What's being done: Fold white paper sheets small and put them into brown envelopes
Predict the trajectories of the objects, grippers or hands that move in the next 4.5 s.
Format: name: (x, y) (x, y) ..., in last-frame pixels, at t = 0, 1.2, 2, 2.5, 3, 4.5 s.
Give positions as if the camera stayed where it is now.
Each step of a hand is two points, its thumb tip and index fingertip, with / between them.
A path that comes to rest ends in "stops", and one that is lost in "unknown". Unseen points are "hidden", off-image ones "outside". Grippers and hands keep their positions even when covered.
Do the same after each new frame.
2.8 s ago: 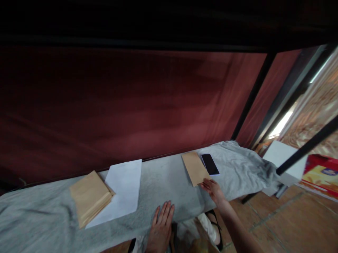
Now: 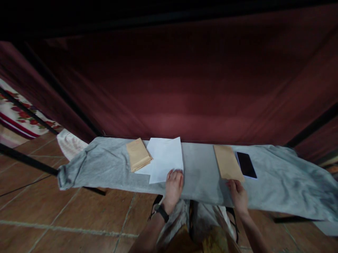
white paper sheet: (166, 160) (193, 162) stops
left hand: (180, 177)/(183, 177) (191, 180)/(191, 169) (186, 175)/(180, 165) (188, 177)/(188, 167) (188, 174)/(184, 164) (188, 156)/(187, 149)

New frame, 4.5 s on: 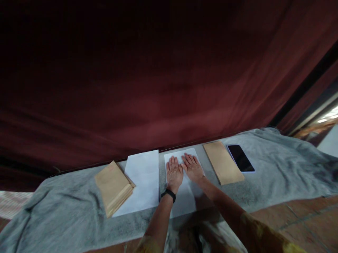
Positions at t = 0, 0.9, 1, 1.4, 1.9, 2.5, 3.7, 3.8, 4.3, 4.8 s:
left hand: (179, 167)/(176, 158) (182, 161)/(178, 154) (180, 162)/(177, 154) (178, 162)/(177, 155) (177, 161)/(172, 155) (183, 167)/(181, 158) (183, 174)/(185, 165) (184, 180)/(186, 170) (188, 193)/(188, 179) (189, 194)/(189, 179)
right hand: (183, 165)/(182, 157) (189, 162)/(193, 153) (190, 162)/(193, 153) (179, 159)/(178, 154) (186, 159)/(189, 151) (188, 159)/(191, 151) (189, 160)/(192, 150) (189, 160)/(191, 150) (185, 165)/(183, 158) (184, 162)/(180, 156)

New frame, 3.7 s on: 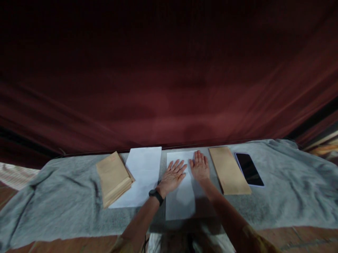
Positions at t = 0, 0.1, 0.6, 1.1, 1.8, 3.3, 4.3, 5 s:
left hand: (185, 176)/(187, 166) (185, 182)/(188, 172) (188, 197)/(190, 182) (188, 198)/(190, 182) (188, 198)/(190, 181) (191, 185)/(188, 172) (198, 164)/(193, 154) (179, 166)/(172, 157)
right hand: (192, 161)/(196, 152) (192, 162)/(196, 152) (187, 167)/(186, 159) (187, 163)/(183, 156) (193, 193)/(188, 180) (200, 221)/(192, 206) stops

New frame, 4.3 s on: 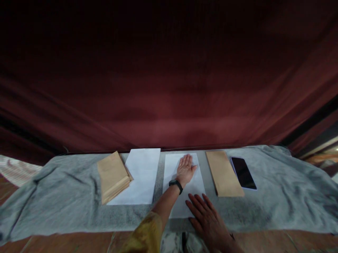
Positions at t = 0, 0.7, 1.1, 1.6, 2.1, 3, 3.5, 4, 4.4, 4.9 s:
left hand: (195, 166)/(191, 157) (176, 167)/(170, 159) (185, 197)/(185, 182) (184, 224)/(190, 207) (184, 225)/(190, 207) (184, 223)/(190, 207) (184, 224)/(190, 207) (186, 226)/(190, 209) (187, 228)/(192, 212) (187, 229)/(192, 212)
right hand: (193, 219)/(186, 204) (193, 219)/(187, 204) (193, 219)/(187, 205) (189, 198)/(183, 187) (184, 169)/(182, 162) (185, 163)/(187, 156) (189, 179)/(190, 169) (196, 209)/(194, 193) (201, 217)/(197, 200) (203, 223)/(200, 205)

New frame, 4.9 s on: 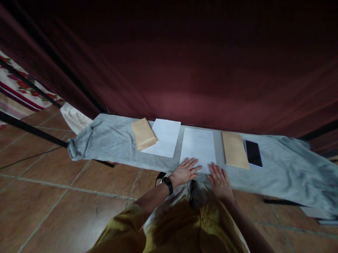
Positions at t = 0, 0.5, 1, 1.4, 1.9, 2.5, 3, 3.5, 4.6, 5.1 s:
left hand: (197, 177)/(202, 168) (184, 161)/(183, 155) (183, 156)/(183, 153) (181, 163)/(180, 157) (181, 160)/(183, 153) (193, 165)/(191, 155) (190, 160)/(187, 151) (205, 152)/(202, 143) (191, 139)/(190, 133) (192, 139)/(190, 133)
right hand: (209, 177)/(210, 165) (210, 180)/(211, 168) (210, 180)/(211, 168) (216, 182)/(214, 170) (210, 179)/(205, 169) (205, 174)/(207, 164) (200, 163)/(202, 154) (203, 163)/(208, 154) (196, 140)/(195, 135) (204, 139)/(210, 134)

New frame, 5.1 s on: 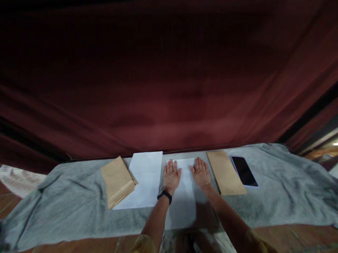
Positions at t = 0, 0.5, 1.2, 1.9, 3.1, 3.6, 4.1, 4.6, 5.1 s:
white paper sheet: (187, 191) (187, 191) (187, 191) (187, 196) stops
left hand: (179, 170)/(175, 162) (179, 170)/(176, 161) (176, 216)/(171, 200) (170, 226)/(176, 221) (167, 209)/(166, 196) (168, 208)/(167, 192) (168, 209)/(171, 195) (186, 206)/(186, 191) (176, 203)/(169, 191)
right hand: (192, 167)/(196, 159) (195, 195)/(195, 182) (201, 206)/(199, 192) (214, 225)/(205, 211) (210, 200)/(207, 198) (211, 202)/(207, 192) (211, 202)/(206, 192) (185, 205)/(184, 192) (200, 206)/(203, 192)

